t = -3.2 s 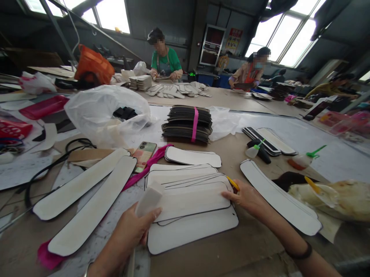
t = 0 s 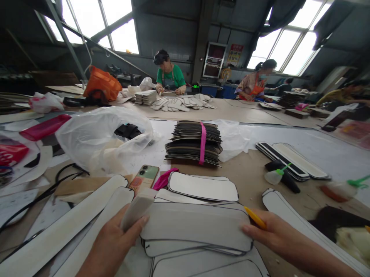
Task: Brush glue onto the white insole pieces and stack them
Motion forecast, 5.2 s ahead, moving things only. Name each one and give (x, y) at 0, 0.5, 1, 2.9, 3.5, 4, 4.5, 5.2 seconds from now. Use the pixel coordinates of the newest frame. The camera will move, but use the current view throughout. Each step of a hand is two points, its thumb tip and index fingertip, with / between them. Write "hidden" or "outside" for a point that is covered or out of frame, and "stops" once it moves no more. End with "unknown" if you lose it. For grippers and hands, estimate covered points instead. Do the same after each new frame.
yellow-handled glue brush: (256, 219) (267, 232) outside outside outside hidden outside outside
bundle of white strips: (138, 211) (120, 249) outside hidden hidden outside outside outside
stack of white insoles with strips: (197, 225) (195, 233) stops
stack of plain white insoles: (207, 266) (207, 266) outside outside outside outside stops
left hand: (147, 216)/(143, 213) (139, 252)/(129, 258) outside unknown
right hand: (240, 226)/(246, 237) (256, 232)/(267, 245) outside outside outside unknown

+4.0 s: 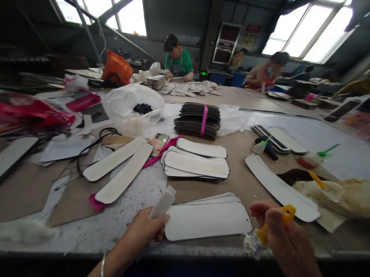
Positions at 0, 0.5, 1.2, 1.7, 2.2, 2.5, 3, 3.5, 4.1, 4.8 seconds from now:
yellow-handled glue brush: (269, 229) (228, 217) (214, 225) (256, 231) (229, 243) (201, 244) (214, 233) (259, 224) (254, 237) (240, 238)
bundle of white strips: (162, 206) (157, 211) (158, 212) (158, 210) (158, 211) (158, 211) (157, 212) (157, 212) (148, 211) (144, 221)
left hand: (171, 216)/(163, 223) (172, 210)/(167, 215) (169, 216)/(164, 222) (170, 216)/(162, 227) (170, 218)/(162, 228) (170, 217)/(163, 225) (168, 217)/(163, 223) (169, 218)/(162, 227) (162, 211)/(157, 213) (158, 219)/(151, 228)
right hand: (272, 208)/(254, 208) (229, 209)/(227, 210) (209, 219)/(208, 219) (246, 229)/(242, 222) (220, 244)/(212, 234) (197, 245)/(191, 241) (205, 230)/(200, 226) (253, 220)/(250, 215) (244, 235)/(238, 227) (241, 235)/(232, 235)

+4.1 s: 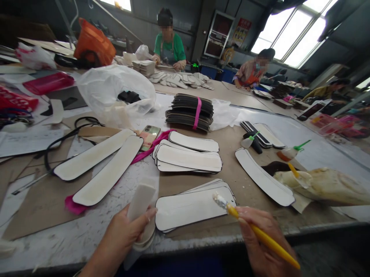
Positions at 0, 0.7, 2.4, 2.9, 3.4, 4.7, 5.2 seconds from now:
yellow-handled glue brush: (252, 227) (240, 229) hidden (180, 200) (177, 202) (227, 192) (235, 190)
bundle of white strips: (140, 209) (138, 221) (137, 226) (145, 211) (146, 208) (153, 205) (153, 208)
thin white strip: hidden hidden hidden (199, 222) (195, 219) (194, 203) (196, 203)
left hand: (158, 208)/(150, 210) (153, 217)/(145, 227) (156, 229)/(151, 231) (159, 213)/(156, 219) (161, 211)/(156, 215) (167, 208)/(159, 215) (167, 208)/(158, 212)
right hand: (242, 226)/(236, 219) (241, 226)/(232, 227) unknown

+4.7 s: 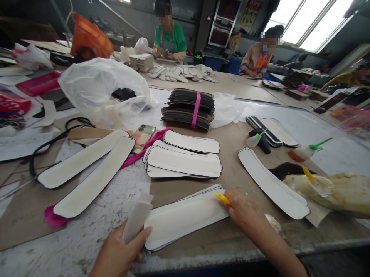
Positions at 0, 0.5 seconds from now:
yellow-handled glue brush: (227, 201) (236, 199)
right hand: (227, 200)/(226, 204) (229, 197)/(234, 205)

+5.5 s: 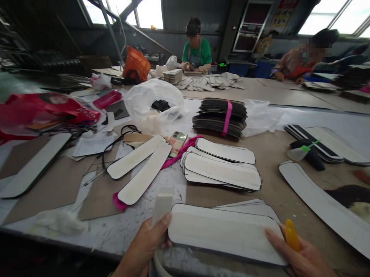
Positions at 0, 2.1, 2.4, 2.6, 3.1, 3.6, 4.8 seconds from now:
yellow-handled glue brush: (292, 240) outside outside outside (330, 248) (234, 232) (296, 242)
bundle of white strips: (161, 213) hidden hidden hidden (179, 209) stops
white black-edged insole piece: (227, 233) (219, 169) stops
thin white strip: (227, 232) (219, 168) stops
right hand: (266, 228)/(265, 236) outside outside unknown

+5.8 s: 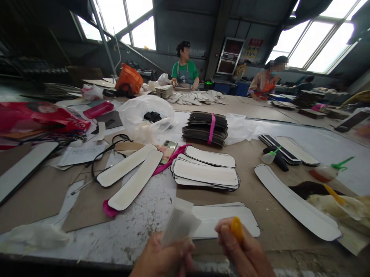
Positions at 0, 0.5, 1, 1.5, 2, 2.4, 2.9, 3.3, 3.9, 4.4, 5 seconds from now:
yellow-handled glue brush: (236, 232) (226, 239) (267, 227) (193, 210) (191, 213) (254, 217) (251, 214) (257, 213) (279, 234) (275, 232) (273, 239)
bundle of white strips: (179, 226) (183, 233) (160, 232) (165, 212) (172, 212) (171, 212) (173, 214) (174, 213) (166, 209) (156, 216) (158, 214)
white black-edged insole piece: (220, 221) (220, 221) (220, 221) (220, 221) (220, 221) (220, 221) (220, 221) (220, 221) (219, 219) (214, 223) (209, 222)
thin white strip: hidden (207, 226) (221, 243) (203, 225) (187, 222) (213, 219) (212, 220) (213, 219) (219, 217) (214, 222) (209, 221)
left hand: (193, 235)/(193, 254) (199, 243)/(195, 248) (177, 242)/(171, 245) (176, 216)/(170, 231) (180, 219)/(178, 222) (182, 217)/(175, 227) (183, 219)/(176, 227) (183, 218)/(177, 226) (178, 214)/(173, 222) (170, 221)/(162, 237) (170, 215)/(160, 240)
right hand: (225, 227)/(219, 236) (210, 225)/(211, 233) (247, 220)/(250, 236) (192, 218)/(196, 223) (190, 218)/(192, 219) (249, 215)/(246, 219) (246, 211)/(250, 218) (253, 212)/(257, 217) (254, 210)/(261, 223) (253, 214)/(258, 227) (255, 210)/(258, 227)

